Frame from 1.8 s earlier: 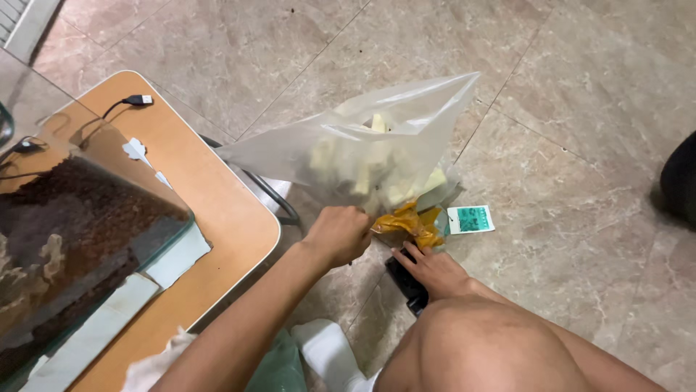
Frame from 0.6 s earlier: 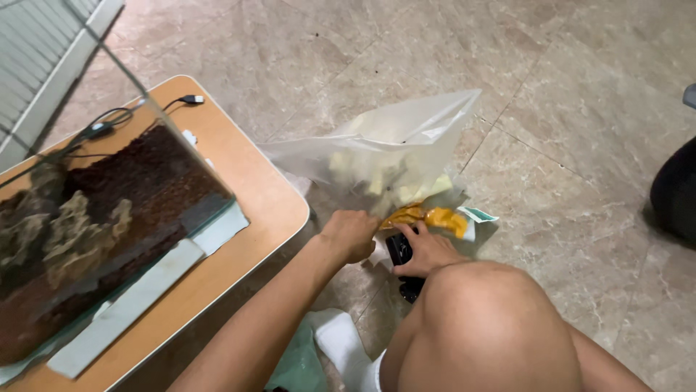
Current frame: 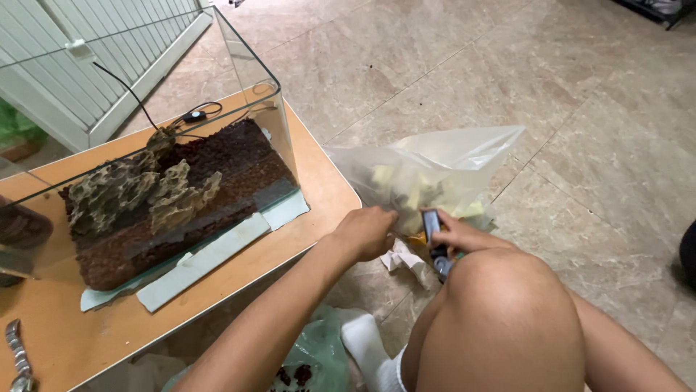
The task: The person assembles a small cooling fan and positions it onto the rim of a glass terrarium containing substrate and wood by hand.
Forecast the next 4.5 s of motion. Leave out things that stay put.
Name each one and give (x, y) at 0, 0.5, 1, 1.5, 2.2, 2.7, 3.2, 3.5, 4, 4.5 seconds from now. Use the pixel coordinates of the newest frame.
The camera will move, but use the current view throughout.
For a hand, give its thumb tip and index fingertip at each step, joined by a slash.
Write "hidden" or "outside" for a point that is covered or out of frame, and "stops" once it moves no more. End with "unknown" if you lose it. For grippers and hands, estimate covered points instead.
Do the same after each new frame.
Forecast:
black clip-on cooling fan: (436, 242) (413, 153) (299, 146) (246, 212) (127, 195) (47, 182) outside outside outside outside
left hand: (393, 238)/(387, 227) (393, 128)/(392, 150) (272, 125)/(299, 138) (269, 239)/(262, 208) (137, 239)/(92, 128) (62, 233)/outside outside outside outside outside
right hand: (424, 247)/(420, 209) (402, 132)/(386, 82) (303, 110)/(271, 48) (215, 197)/(229, 121) (168, 248)/(166, 247) (103, 250)/(99, 243) outside outside (7, 236)/outside (25, 216)/outside

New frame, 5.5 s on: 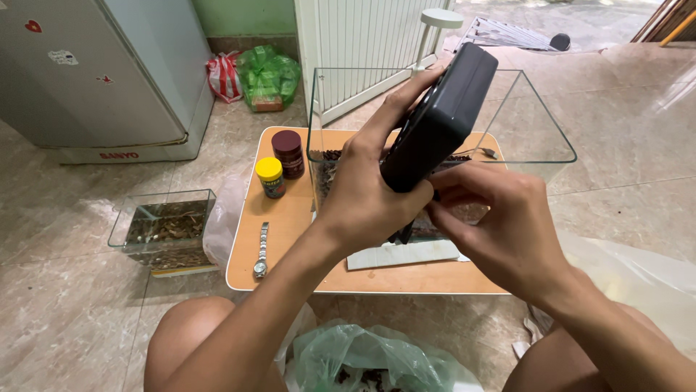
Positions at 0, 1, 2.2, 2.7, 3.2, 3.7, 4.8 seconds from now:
black clip-on cooling fan: (437, 128) (439, 128) (440, 130) (420, 127) (398, 119) (398, 121) (396, 191)
left hand: (415, 179)/(439, 72) (415, 180)/(442, 71) (422, 181)/(441, 76) (415, 176)/(420, 68) (405, 160)/(394, 158) (407, 160)/(394, 155) (409, 159)/(401, 164)
right hand: (431, 204)/(422, 190) (436, 206)/(423, 191) (453, 200)/(437, 207) (474, 204)/(462, 204) (436, 193)/(485, 209) (431, 217)/(423, 205) (415, 252)/(413, 250)

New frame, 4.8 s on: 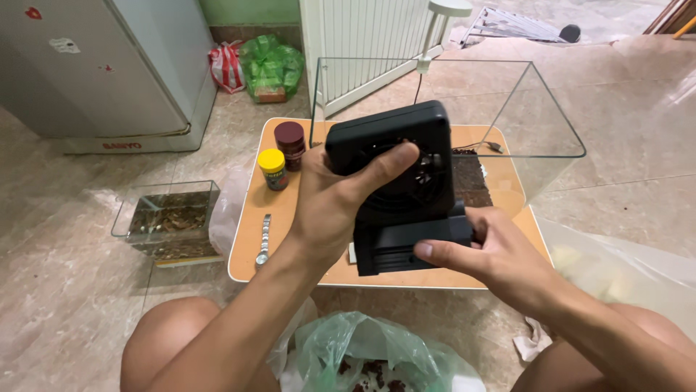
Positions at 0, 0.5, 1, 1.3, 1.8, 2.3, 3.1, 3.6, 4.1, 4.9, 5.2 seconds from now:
black clip-on cooling fan: (397, 185) (404, 181) (429, 212) (441, 209) (428, 215) (434, 217) (437, 236) (447, 240) (440, 223) (453, 226) (450, 242)
left hand: (411, 153)/(402, 158) (413, 157)/(406, 156) (429, 226)/(391, 177) (407, 193)/(394, 206) (422, 219)/(406, 200) (391, 209)/(400, 196) (421, 217)/(422, 221) (419, 265)/(421, 226) (394, 251)/(418, 215) (403, 247)/(415, 218) (418, 261)/(434, 230)
right hand: (416, 247)/(414, 245) (424, 248)/(418, 228) (441, 229)/(449, 245) (447, 213)/(459, 228) (442, 234)/(464, 239) (454, 220)/(471, 230) (494, 204)/(488, 189) (481, 207)/(481, 188) (464, 253)/(473, 203) (461, 252)/(487, 213) (457, 265)/(501, 235)

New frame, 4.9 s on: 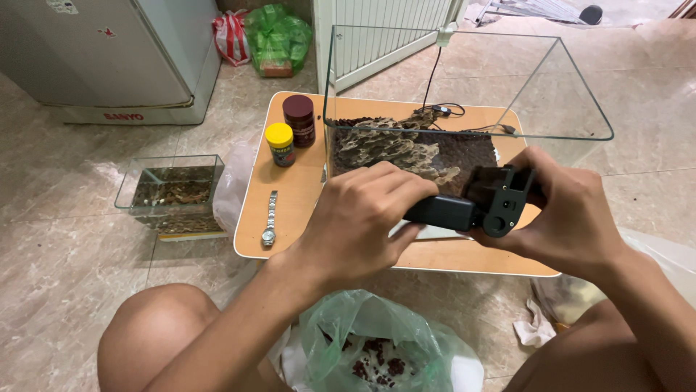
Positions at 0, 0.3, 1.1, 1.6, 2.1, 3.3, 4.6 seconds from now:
black clip-on cooling fan: (470, 205) (466, 221) (425, 187) (493, 119) (505, 27) (485, 31) (461, 84)
left hand: (417, 224)/(432, 194) (432, 239)/(451, 208) (393, 135)/(398, 160) (445, 61)/(485, 42) outside outside (490, 95)/(439, 44)
right hand: (475, 232)/(505, 193) (471, 245)/(520, 215) (516, 207)/(504, 156) (547, 116)/(532, 110) (517, 73)/(558, 107) (502, 93)/(500, 78) (463, 144)/(508, 149)

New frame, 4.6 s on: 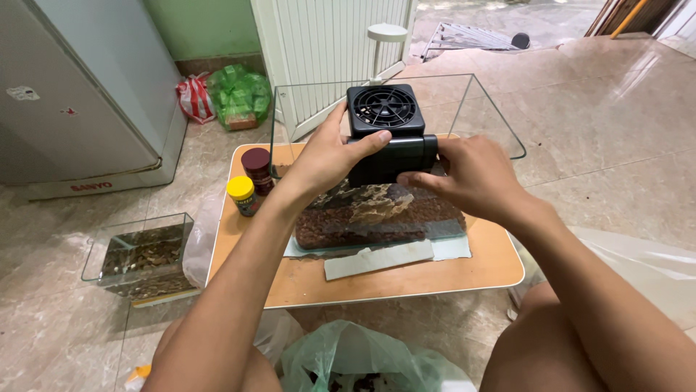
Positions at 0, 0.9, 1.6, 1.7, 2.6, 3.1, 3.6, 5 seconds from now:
black clip-on cooling fan: (386, 128) (386, 75) (285, 82) (255, 63) (288, 76) (298, 91) (318, 110) (295, 85)
left hand: (406, 137)/(364, 96) (405, 118)/(347, 55) (288, 110)/(272, 74) (260, 91)/(234, 48) (273, 111)/(274, 69) (282, 128)/(277, 83) (291, 139)/(282, 91) (294, 114)/(263, 76)
right hand: (399, 179)/(439, 178) (369, 150)/(408, 139) (295, 183)/(294, 146) (301, 168)/(317, 132) (392, 139)/(400, 139) (386, 142)/(393, 141) (387, 133)/(389, 137) (431, 111)/(422, 115)

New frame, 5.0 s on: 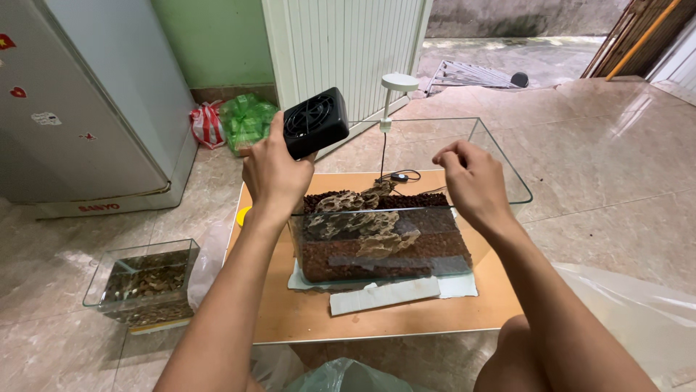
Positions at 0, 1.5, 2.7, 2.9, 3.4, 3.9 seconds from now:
left hand: (309, 152)/(281, 116) (324, 158)/(282, 118) (296, 177)/(278, 131) (298, 176)/(279, 131) (297, 175)/(279, 130) (294, 170)/(280, 126)
right hand: (441, 154)/(432, 157) (372, 182)/(375, 172) (306, 163)/(318, 156) (303, 162)/(319, 151) (307, 156)/(317, 151) (309, 153)/(303, 156)

